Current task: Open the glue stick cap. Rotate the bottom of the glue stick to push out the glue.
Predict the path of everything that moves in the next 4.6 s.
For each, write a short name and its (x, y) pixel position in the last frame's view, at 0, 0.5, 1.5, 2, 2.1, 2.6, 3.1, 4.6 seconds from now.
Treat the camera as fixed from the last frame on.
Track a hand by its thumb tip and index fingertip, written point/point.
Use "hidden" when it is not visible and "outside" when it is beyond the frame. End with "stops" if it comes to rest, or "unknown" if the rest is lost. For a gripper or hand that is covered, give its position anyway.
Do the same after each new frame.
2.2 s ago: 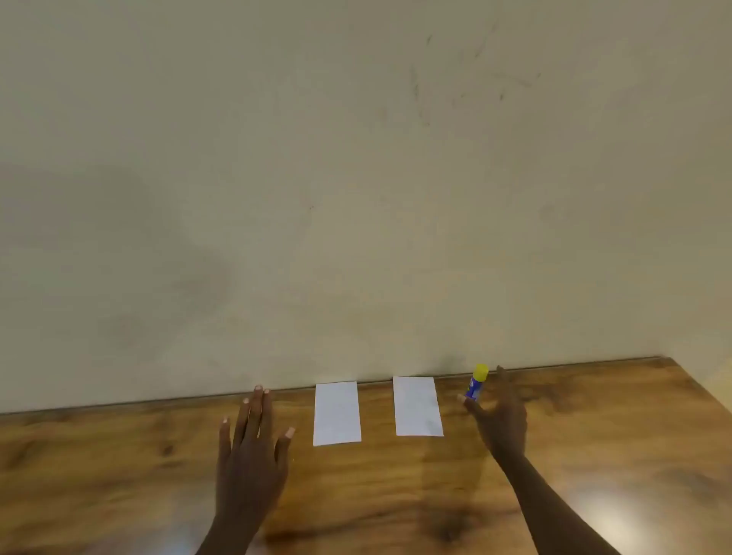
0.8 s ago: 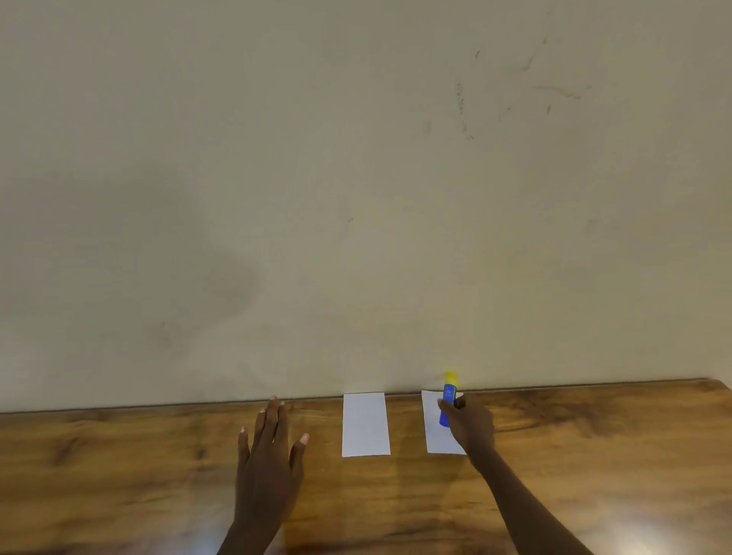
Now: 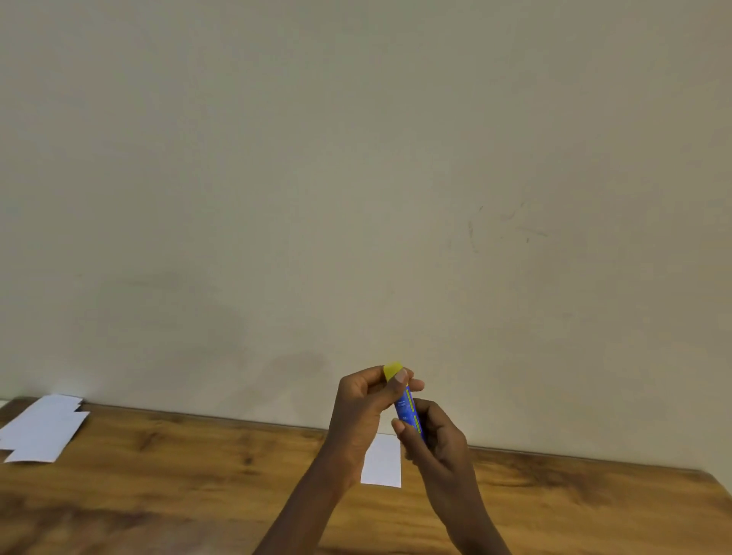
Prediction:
blue glue stick: (406, 409) (408, 422) (416, 348) (420, 343) (419, 344) (425, 342) (423, 345) (418, 341)
yellow glue cap: (392, 372) (318, 293) (374, 307) (377, 305) (374, 307) (382, 305) (379, 309) (376, 308)
left hand: (406, 369)/(417, 376) (334, 290)/(349, 303) (417, 319)/(399, 316) (419, 314)/(406, 314) (414, 312)/(401, 313) (424, 312)/(412, 310) (420, 315)/(408, 315) (413, 312)/(408, 310)
right hand: (394, 420)/(393, 414) (406, 418)/(387, 431) (420, 366)/(430, 333) (433, 359)/(449, 339) (436, 357)/(454, 335) (431, 354)/(437, 332) (430, 355)/(459, 342) (432, 358)/(458, 338)

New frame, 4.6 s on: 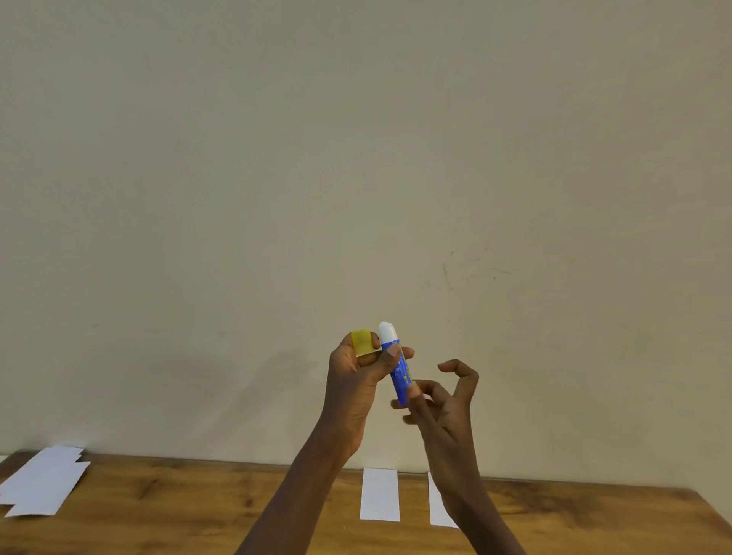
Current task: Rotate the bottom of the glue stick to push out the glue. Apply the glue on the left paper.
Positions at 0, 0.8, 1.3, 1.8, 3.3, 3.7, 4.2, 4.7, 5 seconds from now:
blue glue stick: (398, 367) (403, 369) (409, 367) (413, 366) (393, 446) (392, 489) (377, 501) outside (387, 554)
yellow glue cap: (363, 342) (369, 342) (374, 341) (379, 339) (366, 430) (342, 485) (333, 499) (330, 537) (328, 542)
white paper slip: (380, 494) (380, 494) (380, 494) (380, 494) (380, 494) (380, 494) (380, 500) outside outside
left hand: (393, 344)/(388, 342) (401, 346)/(395, 345) (409, 348)/(398, 348) (413, 346)/(403, 345) (398, 443)/(383, 443) (366, 489)/(346, 482) (352, 503)/(344, 501) (354, 549)/(326, 529) outside/(322, 540)
right hand: (408, 380)/(430, 363) (412, 381)/(429, 362) (393, 393)/(439, 362) (396, 395)/(435, 365) (383, 469)/(390, 445) (378, 503)/(375, 488) (371, 520)/(372, 498) outside/(373, 554) outside/(373, 547)

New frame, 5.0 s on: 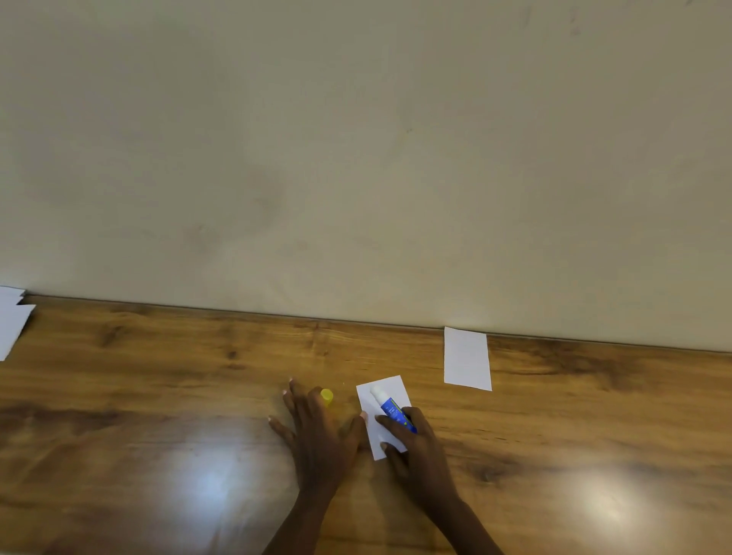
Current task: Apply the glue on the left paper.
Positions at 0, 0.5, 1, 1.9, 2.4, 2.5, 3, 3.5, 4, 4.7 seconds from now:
blue glue stick: (395, 412) (396, 396) (393, 387) (383, 398) (387, 388) (394, 380) (405, 375) (412, 435) (395, 420) (384, 389)
yellow glue cap: (327, 396) (335, 395) (340, 394) stops
left hand: (359, 414)/(320, 394) (370, 418)/(329, 387) (373, 420)/(333, 383) stops
right hand: (381, 439)/(379, 404) (395, 441)/(382, 397) (384, 386)/(383, 378) (364, 405)/(365, 402) (371, 393)/(374, 392) (377, 384)/(384, 382) (385, 373)/(392, 369) (390, 447)/(407, 410) (392, 425)/(379, 394) (370, 390)/(365, 389)

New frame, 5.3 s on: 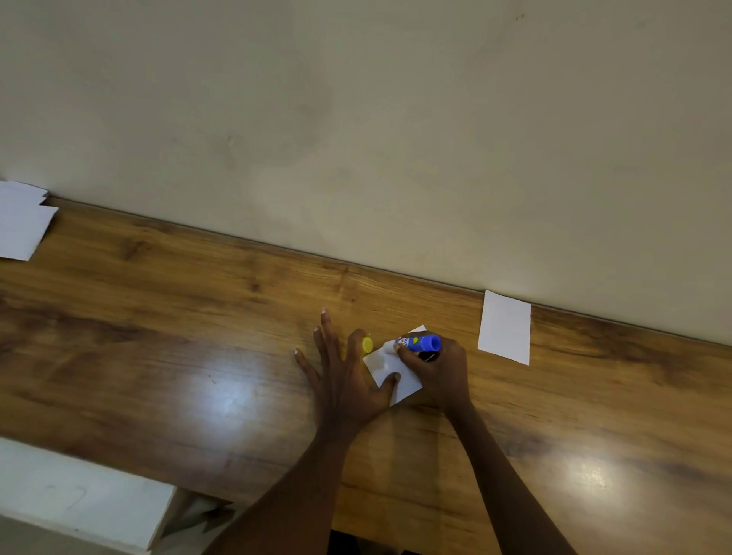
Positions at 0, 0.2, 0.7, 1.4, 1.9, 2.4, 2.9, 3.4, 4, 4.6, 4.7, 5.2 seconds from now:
blue glue stick: (415, 344) (436, 335) (472, 344) (464, 386) (448, 326) (422, 335) (401, 347) (421, 338) (451, 366) (465, 385) (476, 372) (435, 338)
white paper slip: (407, 365) (407, 365) (407, 365) (407, 360) (413, 366) (410, 366) (410, 366) (410, 366) (410, 366) (413, 362) (422, 351) (405, 361)
right hand: (401, 346)/(411, 338) (419, 335)/(433, 330) (448, 347)/(466, 328) (409, 374)/(459, 369) (420, 354)/(441, 315) (413, 330)/(408, 324) (391, 347)/(384, 351) (408, 332)/(412, 326) (425, 368)/(443, 351) (425, 377)/(470, 366) (440, 369)/(481, 353) (416, 356)/(426, 327)

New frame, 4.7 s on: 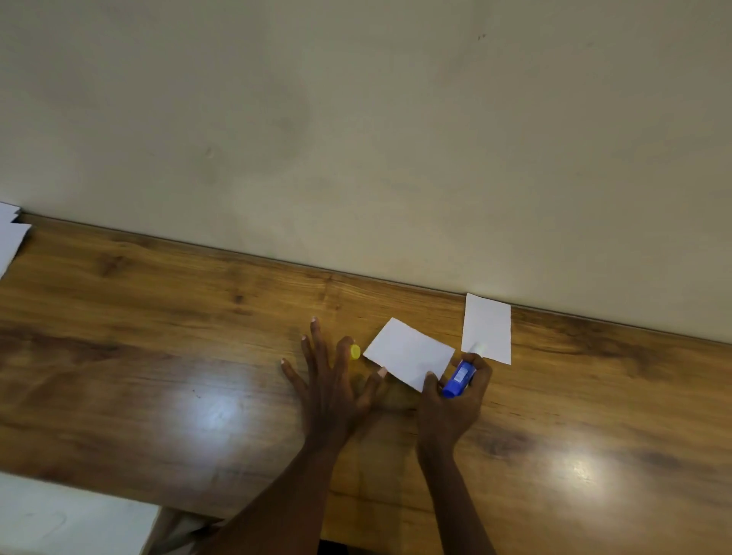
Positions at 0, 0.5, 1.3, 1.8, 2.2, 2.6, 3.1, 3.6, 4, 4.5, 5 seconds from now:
blue glue stick: (462, 374) (421, 342) (402, 347) (391, 356) (422, 345) (445, 334) (447, 353) (452, 347) (454, 339) (428, 309) (514, 328)
white paper slip: (408, 356) (392, 366) stops
left hand: (382, 369)/(348, 338) (374, 375)/(345, 340) (375, 375)/(347, 340) (385, 380)/(351, 342) (382, 379)/(355, 345) (381, 379)/(356, 344) (382, 379)/(357, 342) (383, 376)/(355, 341) (385, 375)/(356, 342) (388, 363)/(354, 344) (361, 364)/(352, 355)
right hand: (427, 372)/(465, 355) (403, 361)/(412, 331) (393, 346)/(398, 343) (377, 357)/(383, 351) (407, 342)/(417, 340) (432, 330)/(441, 332) (424, 364)/(436, 340) (407, 353)/(444, 333) (411, 358)/(445, 333) (414, 347)/(417, 305) (489, 342)/(487, 322)

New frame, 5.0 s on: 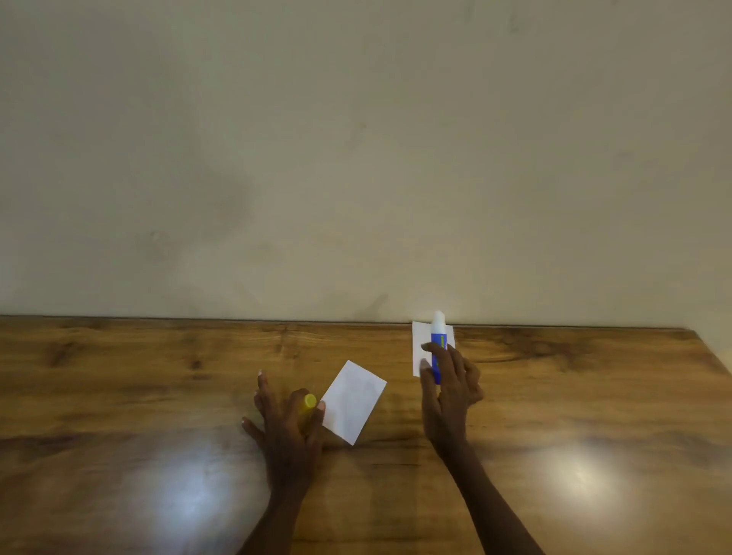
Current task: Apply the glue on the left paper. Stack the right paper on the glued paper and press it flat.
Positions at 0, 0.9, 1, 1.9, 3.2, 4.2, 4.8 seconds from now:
blue glue stick: (439, 348) (569, 406) (569, 405) (575, 410) stops
yellow glue cap: (309, 402) (510, 411) (512, 410) stops
white paper slip: (352, 402) (352, 402) (352, 402) (352, 402) (392, 465) (395, 455) (395, 455)
white paper slip: (433, 349) (433, 349) (433, 349) (438, 350) (437, 448) (394, 452) (394, 451)
left hand: (319, 407)/(310, 400) (524, 413)/(507, 386) (525, 413)/(508, 385) (436, 372)/(421, 348) (375, 495)/(357, 450) (357, 469)/(354, 433) (373, 477)/(363, 434)
right hand: (423, 364)/(421, 346) (544, 410)/(550, 394) (542, 413)/(551, 395) (435, 350)/(464, 351) (431, 455)/(453, 430) (389, 456)/(414, 436) (387, 456)/(414, 436)

